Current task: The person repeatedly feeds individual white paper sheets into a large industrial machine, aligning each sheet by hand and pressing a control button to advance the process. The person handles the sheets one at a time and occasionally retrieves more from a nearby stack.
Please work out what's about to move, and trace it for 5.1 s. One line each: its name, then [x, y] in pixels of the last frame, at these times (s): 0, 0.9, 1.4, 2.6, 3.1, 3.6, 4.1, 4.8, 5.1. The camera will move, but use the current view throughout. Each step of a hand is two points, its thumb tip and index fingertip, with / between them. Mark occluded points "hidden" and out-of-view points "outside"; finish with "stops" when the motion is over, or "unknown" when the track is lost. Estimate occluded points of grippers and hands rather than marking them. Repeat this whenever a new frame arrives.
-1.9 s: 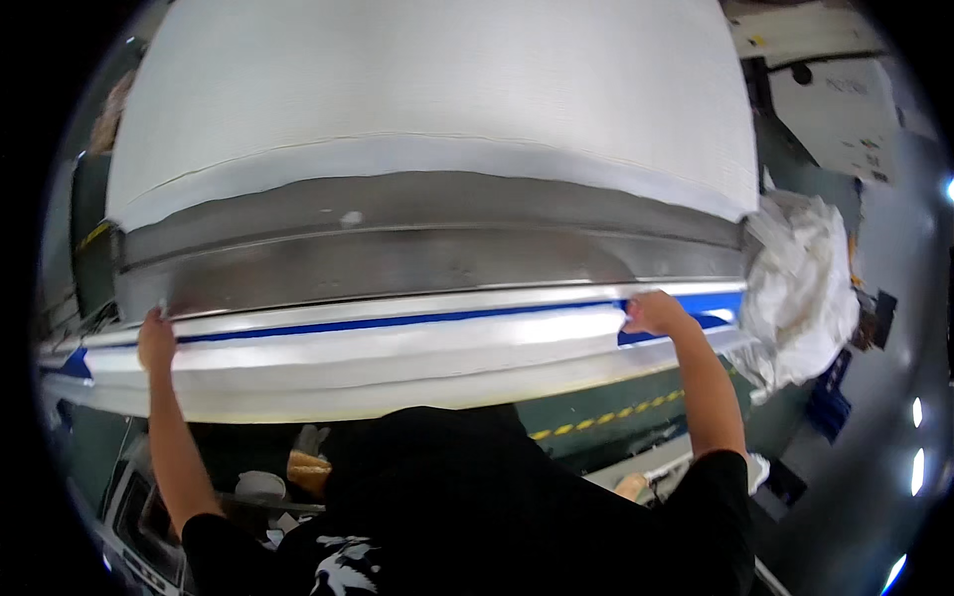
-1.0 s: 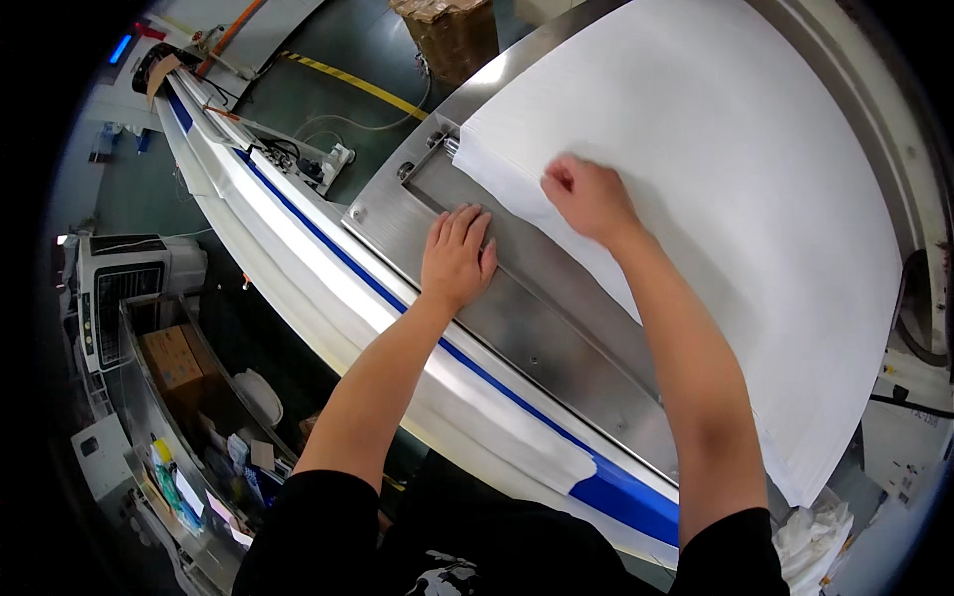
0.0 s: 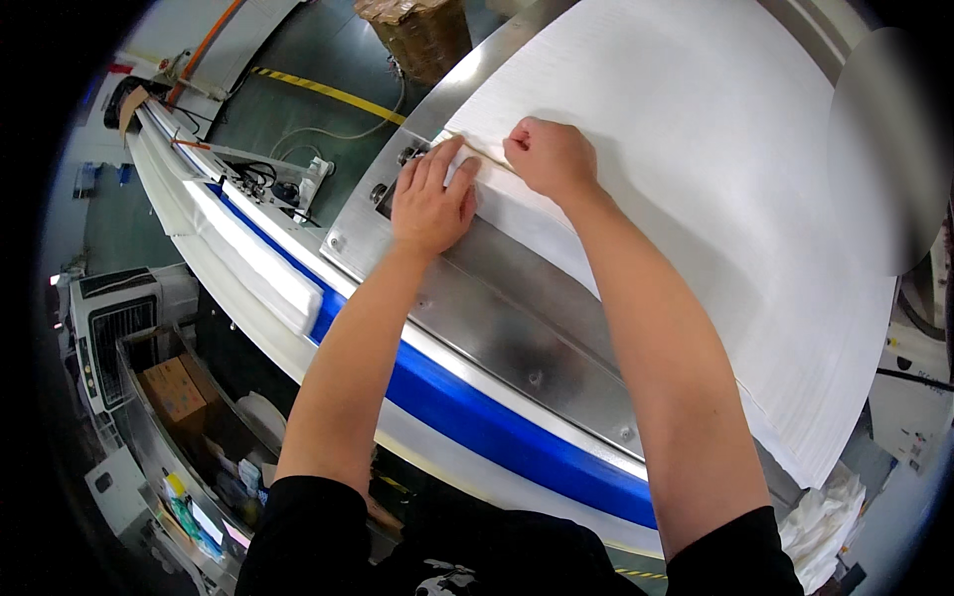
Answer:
folded white paper bundle: [574, 253] [603, 335] [582, 360] [497, 444] [483, 425] [525, 439] [473, 411] [406, 360] [406, 360]
left hand: [466, 189]/[479, 161] [374, 141]/[381, 139] [327, 144]/[325, 138] [299, 304]/[292, 302] [324, 264]/[322, 239] [574, 392]/[592, 383] [682, 518]/[680, 508] [509, 277]/[508, 255] [459, 246]/[452, 221]
right hand: [514, 142]/[519, 146] [799, 453]/[786, 461] [791, 486]/[795, 478] [737, 556]/[736, 560] [730, 559]/[731, 560] [721, 545]/[721, 542] [689, 555]/[690, 545] [668, 508]/[675, 506] [651, 412]/[653, 410]

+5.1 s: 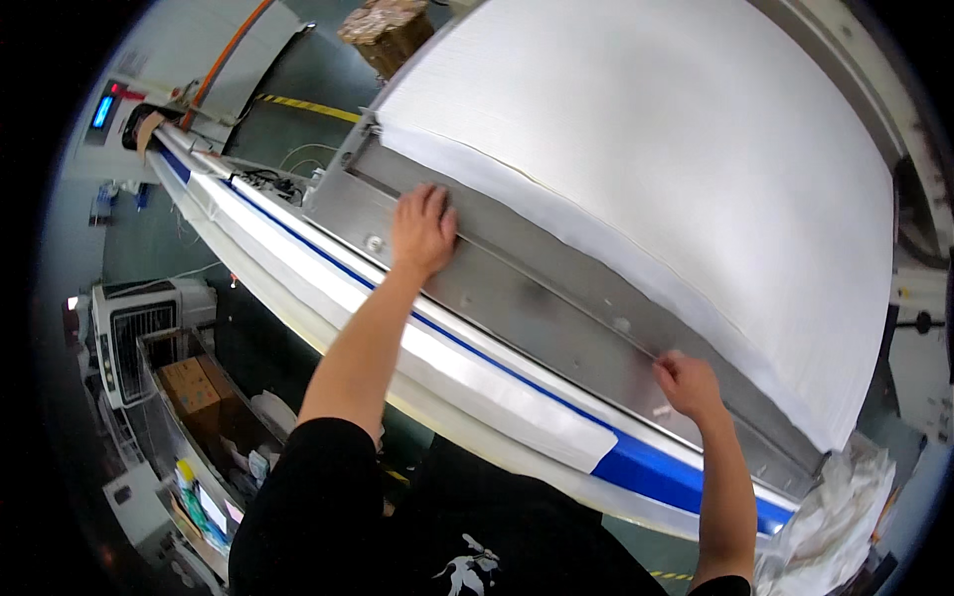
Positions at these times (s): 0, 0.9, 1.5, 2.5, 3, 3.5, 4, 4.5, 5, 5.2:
folded white paper bundle: hidden hidden [441, 142] [582, 225] [709, 311] [719, 338] [753, 345] [591, 447] [543, 429] [523, 437]
left hand: [447, 212]/[439, 190] [456, 216]/[449, 186] [408, 151]/[409, 116] [382, 168]/[391, 145] [360, 133]/[372, 131] [331, 130]/[335, 127] [309, 121]/[322, 117] [276, 283]/[277, 283] [279, 246]/[276, 245] [322, 234]/[324, 221]
right hand: [659, 368]/[662, 368] [443, 108]/[451, 110] [447, 106]/[454, 107] [520, 191]/[533, 195] [804, 394]/[793, 409] [814, 453]/[816, 448] [838, 493]/[842, 477] [772, 541]/[771, 537] [763, 540]/[762, 542] [750, 548]/[755, 545]

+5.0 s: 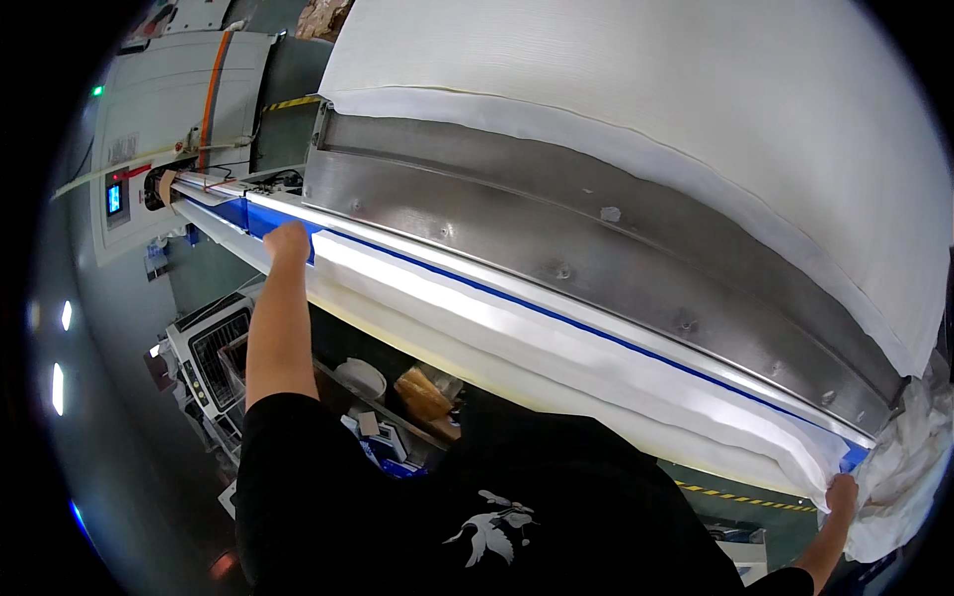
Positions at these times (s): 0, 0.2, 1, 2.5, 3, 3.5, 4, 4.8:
folded white paper bundle: [552, 358] [582, 362] [597, 358] [206, 187] [206, 187] [206, 187] hidden hidden
folded white paper bundle: hidden hidden hidden hidden [555, 125] [613, 166] [676, 217] [676, 220]
left hand: [296, 234]/[295, 234] [326, 211]/[326, 199] [752, 415]/[762, 402] [418, 146]/[401, 125] [363, 98]/[354, 77] [342, 128]/[349, 98] [330, 105]/[334, 101] [288, 111]/[305, 97]
right hand: [836, 485]/[836, 487] [823, 493]/[828, 489] [771, 480]/[777, 454] [380, 55]/[390, 53] [384, 49]/[393, 47] [655, 144]/[672, 159] [900, 321]/[890, 341] [922, 409]/[924, 396]

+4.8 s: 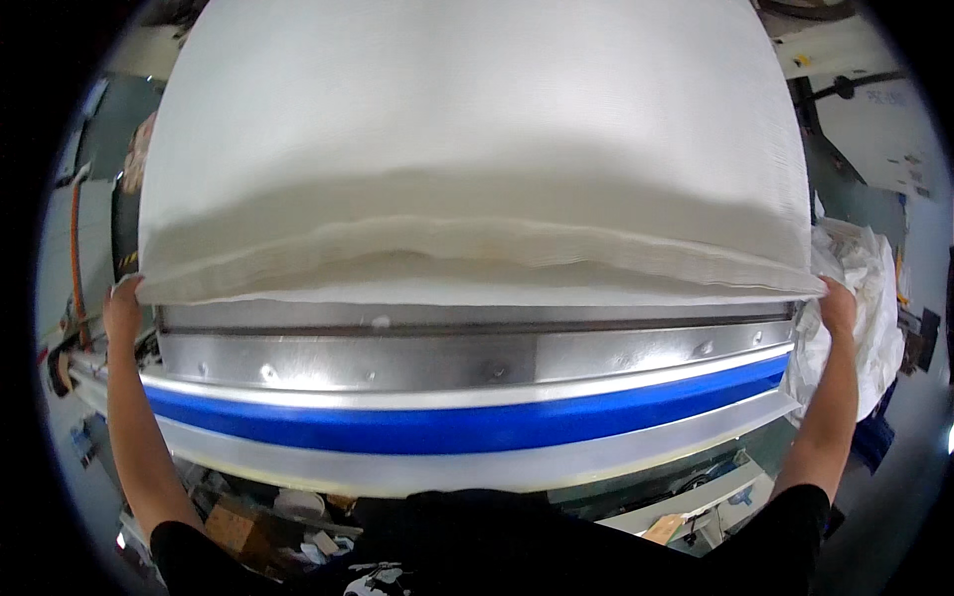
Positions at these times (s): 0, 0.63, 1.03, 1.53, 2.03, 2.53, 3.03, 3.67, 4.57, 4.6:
folded white paper bundle: [477, 261] [462, 437] [417, 436] [486, 404] [506, 406] [97, 288] stops
left hand: [130, 296]/[138, 277] [188, 434]/[192, 427] [201, 411]/[199, 409] [228, 344]/[228, 327] [501, 361]/[515, 349] [386, 391]/[391, 377] [387, 477]/[380, 463] [314, 509]/[310, 500] [239, 530]/[239, 526] [233, 531]/[232, 527]
right hand: [824, 292]/[820, 279] [780, 401]/[778, 398] [774, 395]/[776, 398] [756, 404]/[759, 393] [736, 383]/[741, 367] [722, 359]/[727, 356] [449, 457]/[452, 450] [303, 491]/[304, 479] [213, 487]/[214, 479] [213, 486]/[213, 477]

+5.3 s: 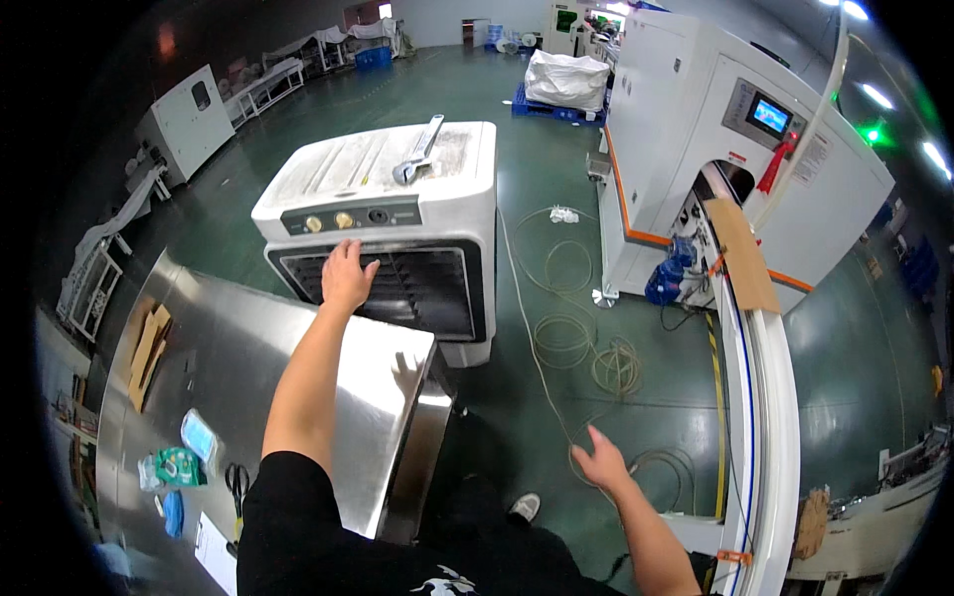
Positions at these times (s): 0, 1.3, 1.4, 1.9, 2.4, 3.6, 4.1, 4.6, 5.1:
white portable air cooler: [388, 246] [396, 233] [393, 232] [410, 249] stops
left hand: [372, 263]/[357, 239] [389, 225]/[370, 190] [389, 226]/[369, 190] [505, 423]/[505, 425] [548, 511]/[553, 513] outside unknown
right hand: [575, 450]/[591, 426] [479, 220]/[511, 198] [483, 228]/[513, 204] [552, 556]/[555, 555] outside outside unknown

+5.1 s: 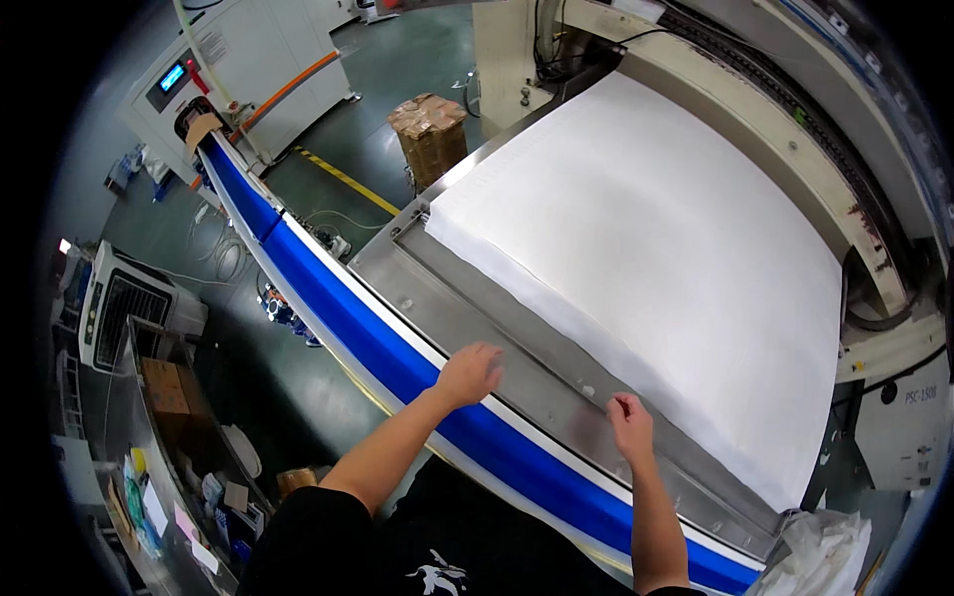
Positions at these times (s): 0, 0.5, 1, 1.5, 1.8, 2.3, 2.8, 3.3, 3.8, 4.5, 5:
folded white paper bundle: hidden hidden hidden [518, 282] [517, 284] [541, 317] [623, 389] [648, 420] [659, 400] [550, 500] [474, 511]
left hand: [498, 369]/[497, 350] [481, 304]/[476, 284] [483, 308]/[479, 287] [448, 233]/[451, 208] [446, 237]/[446, 217] [420, 246]/[433, 226] [402, 218]/[413, 216] [376, 207]/[382, 206] [386, 197]/[394, 197] [317, 318]/[315, 317] [353, 276]/[357, 265]
right hand: [614, 402]/[615, 397] [513, 264]/[517, 264] [476, 216]/[481, 219] [478, 214]/[485, 216] [479, 214]/[487, 215] [540, 302]/[547, 310] [751, 458]/[742, 474] [772, 517]/[777, 512] [806, 530]/[807, 521] outside outside

